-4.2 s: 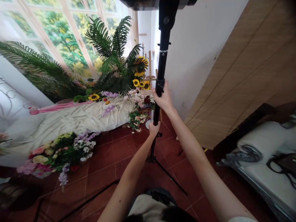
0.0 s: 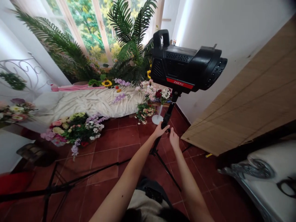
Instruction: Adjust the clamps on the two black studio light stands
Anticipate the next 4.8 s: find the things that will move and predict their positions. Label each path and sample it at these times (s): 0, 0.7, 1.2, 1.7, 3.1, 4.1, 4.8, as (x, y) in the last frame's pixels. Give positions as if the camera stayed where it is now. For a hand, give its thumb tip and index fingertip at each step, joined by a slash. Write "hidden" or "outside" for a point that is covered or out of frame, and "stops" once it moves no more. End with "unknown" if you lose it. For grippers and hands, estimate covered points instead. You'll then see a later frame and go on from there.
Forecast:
black light stand with boxy ZHEYU studio light: (169, 113) (168, 115) (166, 119) hidden hidden hidden hidden
black light stand with dome reflector lamp: (9, 197) (9, 197) (9, 197) (9, 197) outside outside hidden
left hand: (169, 126)/(167, 124) (154, 137)/(153, 136) unknown
right hand: (172, 129)/(167, 133) (170, 130)/(166, 133) (121, 157)/(123, 160) (52, 195)/(57, 197) outside outside outside

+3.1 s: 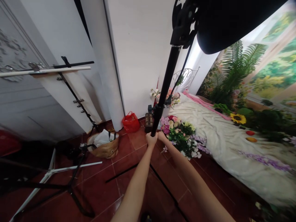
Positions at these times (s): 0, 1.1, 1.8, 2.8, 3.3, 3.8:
black light stand with dome reflector lamp: (158, 112) (160, 111) (161, 112) (163, 115) (158, 128) (157, 130)
left hand: (157, 133)/(156, 136) (157, 132)/(157, 135) (157, 132)/(156, 135) (158, 139)/(155, 137) (157, 141)/(153, 133) (157, 138)/(154, 134)
right hand: (154, 131)/(154, 131) (157, 133)/(157, 131) (160, 123)/(163, 112) (154, 112)/(160, 105) (150, 133)/(154, 129) (159, 137)/(158, 134)

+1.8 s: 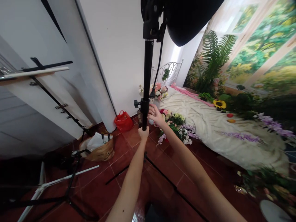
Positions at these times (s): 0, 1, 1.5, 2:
black light stand with dome reflector lamp: (145, 105) (145, 106) (144, 120) (145, 122)
left hand: (147, 126)/(147, 129) (148, 133)/(146, 132) (149, 135)/(144, 128) (148, 132)/(145, 129)
right hand: (147, 117)/(149, 106) (139, 107)/(145, 100) (140, 128)/(143, 124) (150, 130)/(148, 128)

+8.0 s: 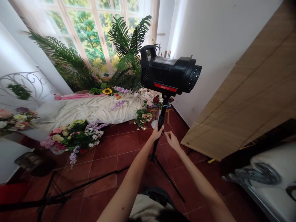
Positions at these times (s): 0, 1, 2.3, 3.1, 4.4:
black light stand with boxy ZHEYU studio light: (162, 116) (162, 116) (166, 95) stops
right hand: (166, 133)/(165, 136) (156, 123)/(158, 123) (160, 104)/(164, 100) (164, 131)/(164, 134) (167, 130)/(165, 136)

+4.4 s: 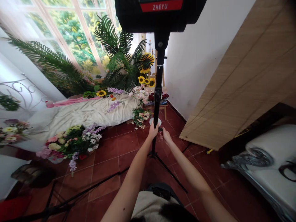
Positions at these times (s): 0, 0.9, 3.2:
left hand: (159, 123)/(158, 122) (159, 123)/(158, 122) outside
right hand: (163, 127)/(161, 133) (160, 129)/(160, 132) outside

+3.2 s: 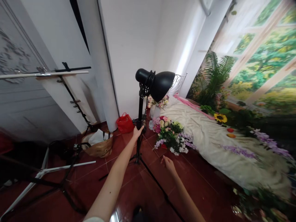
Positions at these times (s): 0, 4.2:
right hand: (164, 155)/(163, 161) (135, 122)/(140, 119)

